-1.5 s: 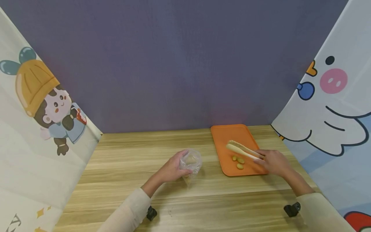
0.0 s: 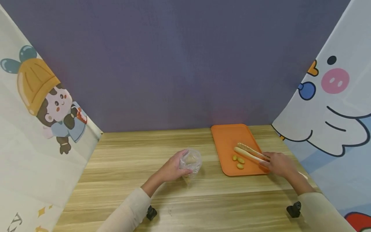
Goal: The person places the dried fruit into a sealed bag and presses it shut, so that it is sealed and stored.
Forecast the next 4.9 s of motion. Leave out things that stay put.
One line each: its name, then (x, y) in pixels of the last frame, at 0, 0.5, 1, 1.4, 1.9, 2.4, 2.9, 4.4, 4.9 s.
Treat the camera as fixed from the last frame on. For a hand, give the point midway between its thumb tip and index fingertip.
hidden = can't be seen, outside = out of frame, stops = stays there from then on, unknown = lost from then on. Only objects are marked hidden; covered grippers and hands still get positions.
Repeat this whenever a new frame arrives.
cream plastic tongs: (262, 159) (262, 159) (261, 156) (256, 154) (250, 152) (243, 153) (235, 155) (240, 155) (251, 155)
yellow dried fruit: (236, 148) (236, 148) (235, 147) (230, 146) (222, 144) (214, 145) (203, 147) hidden hidden
right hand: (264, 160) (264, 160) (263, 157) (259, 156) (252, 155) (245, 155) (236, 158) (243, 158) (253, 158)

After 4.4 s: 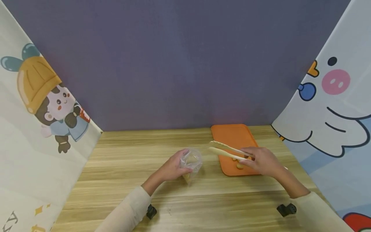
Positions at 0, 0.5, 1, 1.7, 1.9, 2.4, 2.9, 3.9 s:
cream plastic tongs: (239, 155) (250, 155) (259, 160) (266, 166) (267, 167) (268, 169) (268, 169) (265, 161)
yellow dried fruit: (241, 161) (241, 161) (241, 161) (241, 161) (241, 161) (241, 161) (240, 160) (237, 153)
right hand: (243, 158) (253, 158) (261, 162) (269, 169) (271, 170) (272, 173) (272, 173) (270, 165)

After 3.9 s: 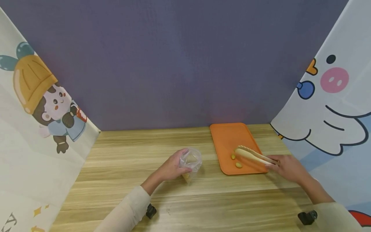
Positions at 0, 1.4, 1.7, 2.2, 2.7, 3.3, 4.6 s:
cream plastic tongs: (264, 160) (243, 151) (239, 151) (232, 152) (228, 155) (230, 153) (251, 157)
yellow dried fruit: (235, 152) (211, 146) (206, 146) (199, 149) (194, 153) hidden hidden
right hand: (269, 164) (246, 154) (242, 153) (235, 154) (230, 156) (231, 156) (253, 160)

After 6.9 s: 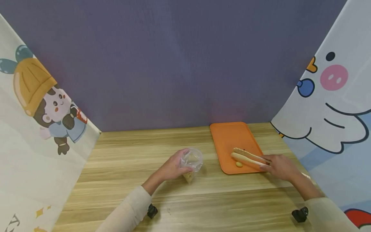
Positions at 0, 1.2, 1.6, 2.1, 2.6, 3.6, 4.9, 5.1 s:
cream plastic tongs: (261, 161) (252, 155) (247, 153) (238, 154) (232, 155) (236, 155) (258, 160) (261, 161)
yellow dried fruit: (233, 155) (223, 150) (217, 150) (206, 150) (199, 152) hidden hidden hidden
right hand: (263, 164) (256, 158) (249, 156) (241, 157) (234, 158) (236, 158) (260, 163) (263, 164)

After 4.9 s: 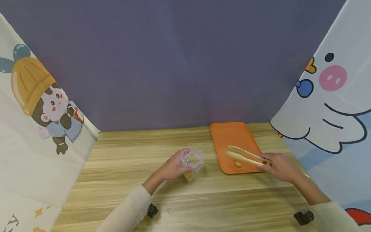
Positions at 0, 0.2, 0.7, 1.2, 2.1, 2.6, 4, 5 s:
cream plastic tongs: (258, 160) (261, 161) (266, 167) (268, 170) (267, 171) (266, 169) (247, 157) (231, 156)
yellow dried fruit: (238, 164) (238, 164) (238, 164) (238, 164) (238, 164) (237, 163) (215, 153) (200, 153)
right hand: (260, 163) (262, 164) (268, 170) (271, 174) (270, 176) (270, 174) (248, 159) (234, 158)

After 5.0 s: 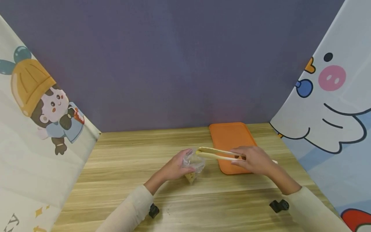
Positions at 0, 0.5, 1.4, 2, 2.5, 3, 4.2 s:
cream plastic tongs: (230, 156) (226, 156) (240, 152) (252, 149) (267, 150) (280, 160) (294, 177)
right hand: (233, 159) (228, 159) (242, 156) (257, 152) (270, 156) (285, 165) (301, 182)

